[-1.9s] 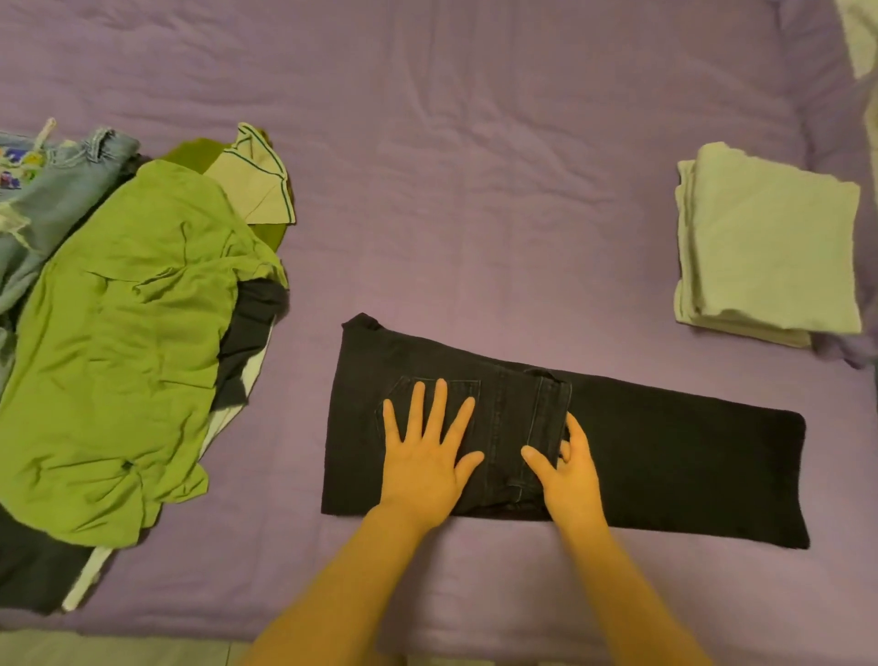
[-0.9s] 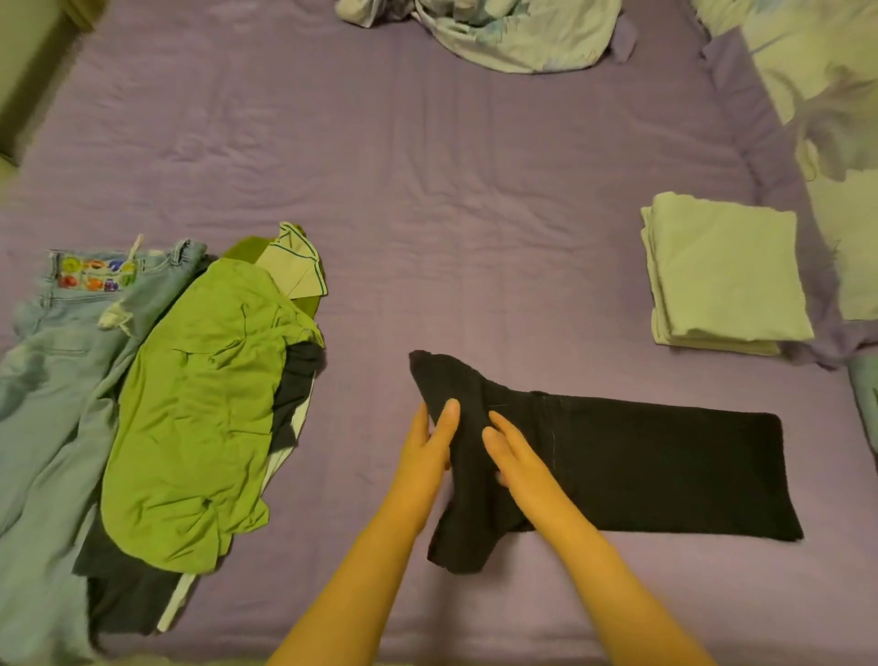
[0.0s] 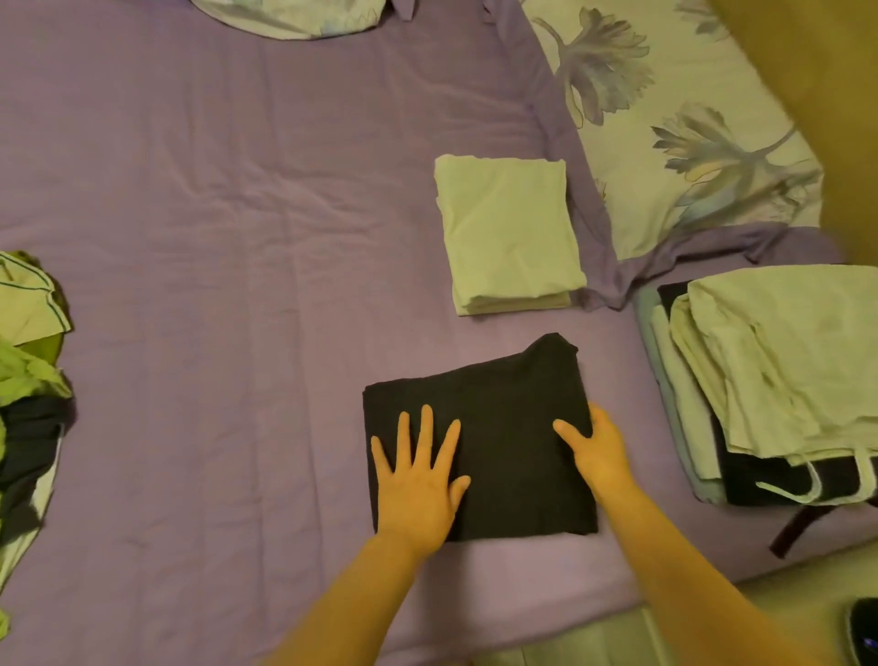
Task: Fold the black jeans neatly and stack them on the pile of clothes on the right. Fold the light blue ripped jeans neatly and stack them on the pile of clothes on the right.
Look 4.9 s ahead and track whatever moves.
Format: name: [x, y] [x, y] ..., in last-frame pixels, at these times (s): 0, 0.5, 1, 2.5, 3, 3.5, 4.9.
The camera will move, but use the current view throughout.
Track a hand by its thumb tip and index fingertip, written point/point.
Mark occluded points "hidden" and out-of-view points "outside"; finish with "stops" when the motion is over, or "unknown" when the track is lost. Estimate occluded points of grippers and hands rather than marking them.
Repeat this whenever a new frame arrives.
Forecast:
black jeans: [487, 446] [488, 440] [480, 466] outside outside outside hidden
left hand: [466, 469]/[449, 416] [464, 458]/[405, 408] [401, 441]/[385, 454] [864, 373]/[829, 291] [812, 388]/[766, 339] [630, 444]/[586, 401] outside
right hand: [556, 419]/[573, 401] [556, 416]/[578, 424] [576, 410]/[584, 439] outside outside [703, 408]/[671, 363] outside

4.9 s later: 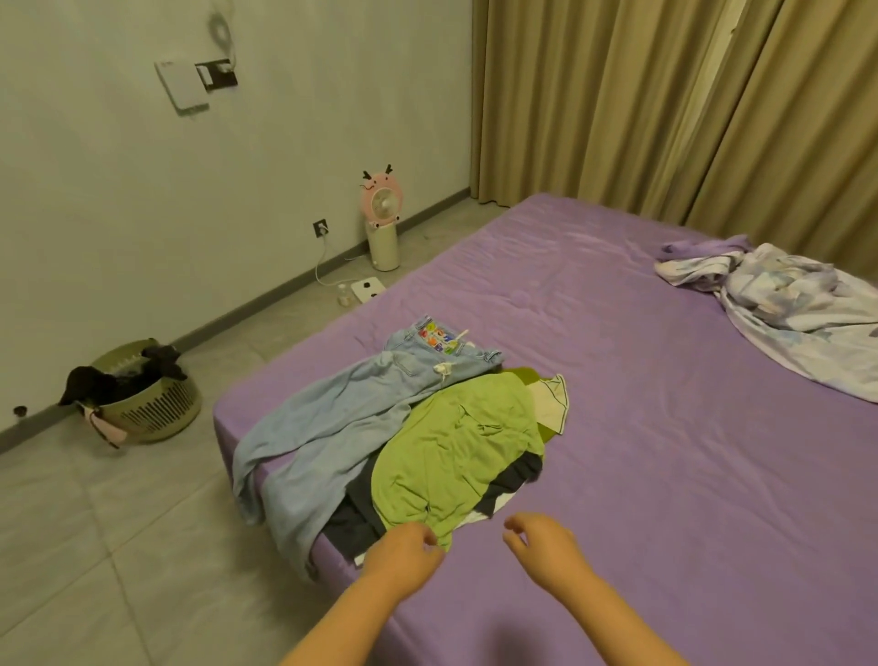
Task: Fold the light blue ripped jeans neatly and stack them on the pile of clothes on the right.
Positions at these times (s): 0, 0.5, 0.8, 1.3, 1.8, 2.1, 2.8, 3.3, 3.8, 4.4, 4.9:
light blue ripped jeans: [343, 419] [343, 419] [343, 419] [343, 419] [406, 417] [399, 402] [354, 319] [327, 294] [286, 321] [268, 357] [592, 572]
left hand: [439, 547]/[436, 555] [403, 432]/[401, 434] [390, 382]/[388, 391] [417, 350]/[416, 360] [417, 358]/[413, 363] [400, 335]/[401, 337] [314, 219]/[318, 225] [309, 161]/[317, 160] [259, 120]/[272, 142] [204, 56]/[305, 104] [744, 346]/[703, 369]
right hand: [507, 526]/[504, 522] [448, 417]/[452, 419] [437, 389]/[439, 396] [461, 359]/[464, 374] [481, 355]/[490, 358] [485, 337]/[486, 347] [416, 182]/[413, 178] [302, 125]/[294, 121] [282, 239]/[296, 183] [326, 169]/[331, 168] [770, 370]/[770, 308]

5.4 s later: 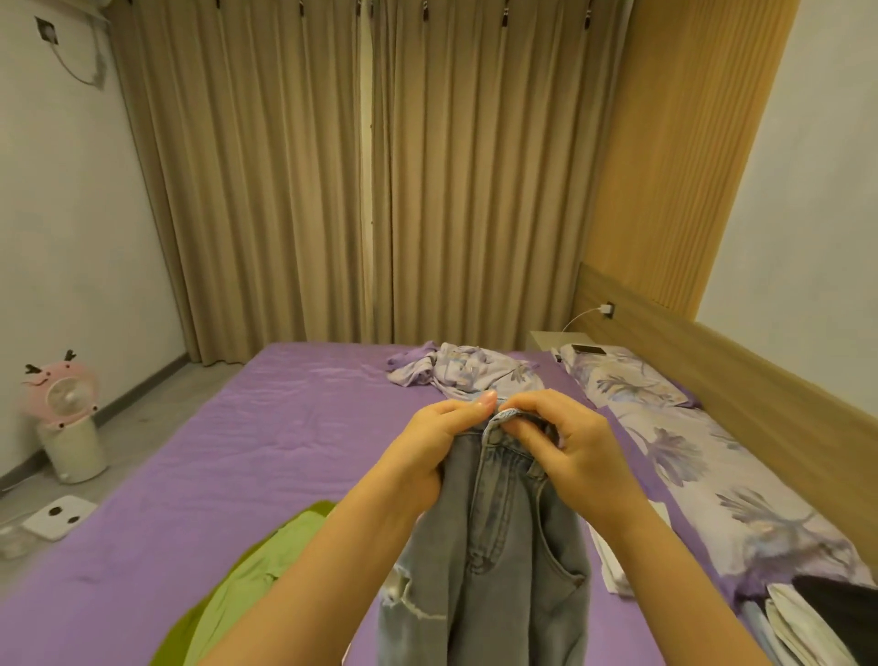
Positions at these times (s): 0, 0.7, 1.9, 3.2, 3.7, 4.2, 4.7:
light blue ripped jeans: [487, 563] [438, 537] [427, 524] [462, 437] [483, 338] [492, 301] [481, 336]
left hand: [499, 398]/[513, 416] [463, 432]/[462, 453] [417, 434]/[411, 429] [381, 337]/[380, 344] [386, 186]/[382, 197] [404, 168]/[403, 158] [395, 203]/[375, 213]
right hand: [506, 419]/[496, 403] [461, 428]/[464, 425] [492, 492]/[532, 496] [544, 328]/[541, 314] [592, 213]/[587, 197] [596, 181]/[593, 175] [584, 222]/[599, 236]

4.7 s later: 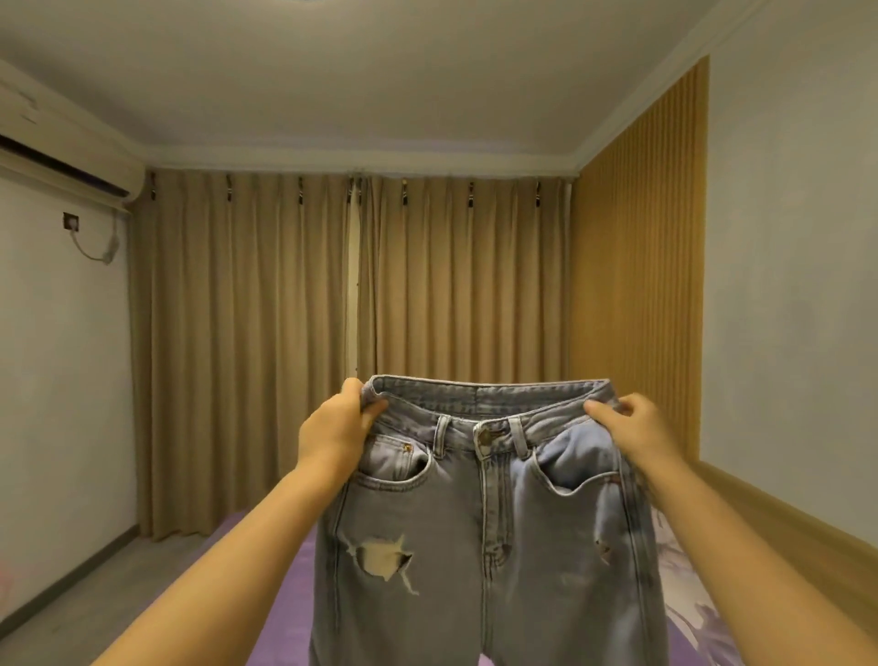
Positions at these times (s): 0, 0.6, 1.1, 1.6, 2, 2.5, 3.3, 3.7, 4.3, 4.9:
light blue ripped jeans: [487, 549] [469, 578] [459, 514] [456, 494] [439, 548] [448, 578] [503, 565] [581, 585] outside outside
left hand: [381, 393]/[358, 405] [454, 435]/[461, 442] [434, 369]/[445, 365] [386, 346]/[367, 329] [471, 385]/[434, 413] [444, 364]/[393, 387] [428, 431]/[382, 395] [467, 477]/[417, 449] [509, 555]/[448, 542] outside
right hand: [584, 401]/[602, 416] [458, 451]/[469, 437] [496, 441]/[508, 412] [457, 400]/[466, 390] [423, 444]/[432, 443] [496, 571]/[509, 583] [555, 514]/[553, 483] [631, 516]/[629, 507] [685, 520]/[687, 514] outside

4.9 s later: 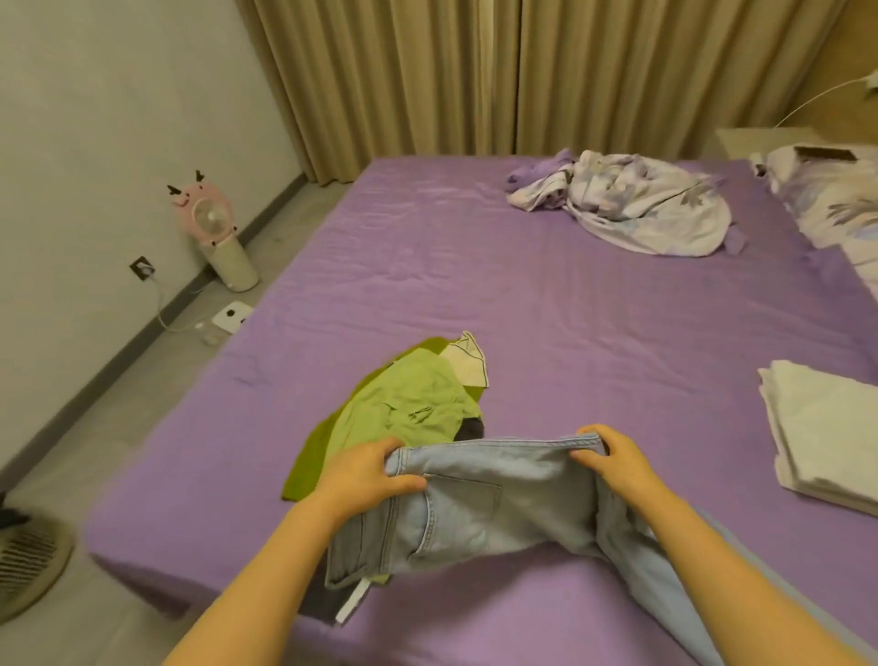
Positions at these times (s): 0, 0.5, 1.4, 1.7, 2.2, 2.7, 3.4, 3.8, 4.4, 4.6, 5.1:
light blue ripped jeans: [562, 501] [489, 521] [500, 513] [532, 524] [554, 536] [596, 514] [674, 527] [672, 522] [575, 508] [544, 508] [522, 504]
left hand: [428, 479]/[404, 465] [360, 456]/[341, 456] [453, 486]/[452, 445] [538, 515]/[552, 488] [629, 560]/[626, 553] [719, 539]/[717, 505] [843, 614]/[851, 585] [861, 612]/[842, 597] [653, 518]/[633, 525] [565, 474]/[551, 482] [617, 481]/[626, 479]
right hand: [575, 456]/[575, 449] [487, 442]/[496, 442] [526, 461]/[531, 460] [601, 559]/[623, 572] [712, 596]/[707, 601] [794, 549]/[799, 535] outside outside/[867, 651] [683, 550]/[680, 532] [593, 524]/[614, 499] [633, 598]/[634, 565]

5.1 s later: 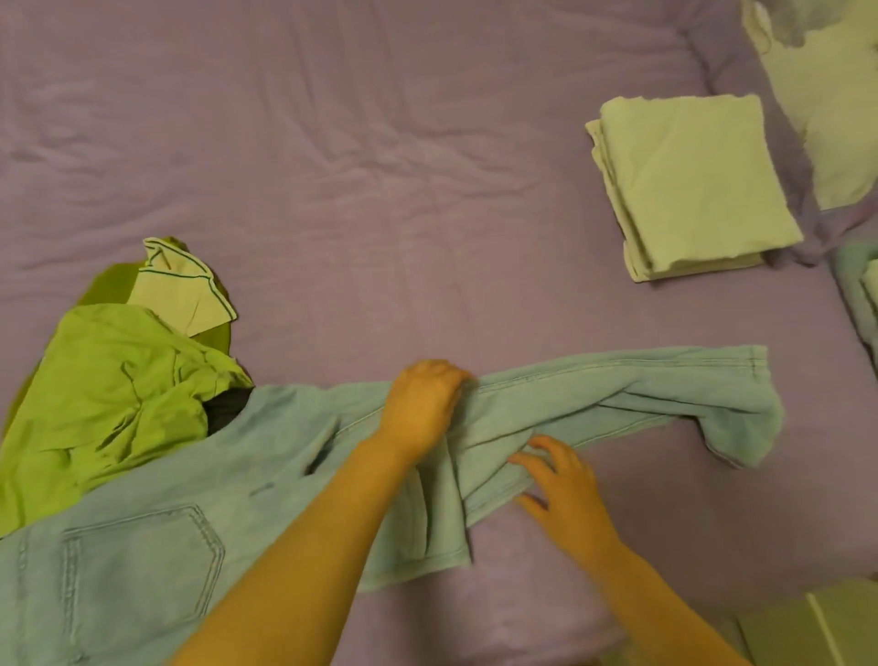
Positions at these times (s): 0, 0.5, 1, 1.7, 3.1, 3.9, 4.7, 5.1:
light blue ripped jeans: [343, 488] [426, 481] [533, 444] [670, 439] [582, 431] [424, 483] [441, 488] [633, 437]
left hand: [459, 382]/[471, 368] [492, 389]/[481, 365] [623, 349]/[619, 354] [734, 339]/[724, 333] [704, 388]/[695, 363] [389, 479]/[378, 454] [585, 412]/[573, 359] [775, 331]/[782, 299]
right hand: [517, 509]/[509, 467] [582, 499]/[578, 485] [684, 435]/[670, 422] [799, 440]/[796, 432] [777, 433]/[788, 416] [424, 516]/[432, 504] [696, 460]/[695, 433] [854, 446]/[854, 421]

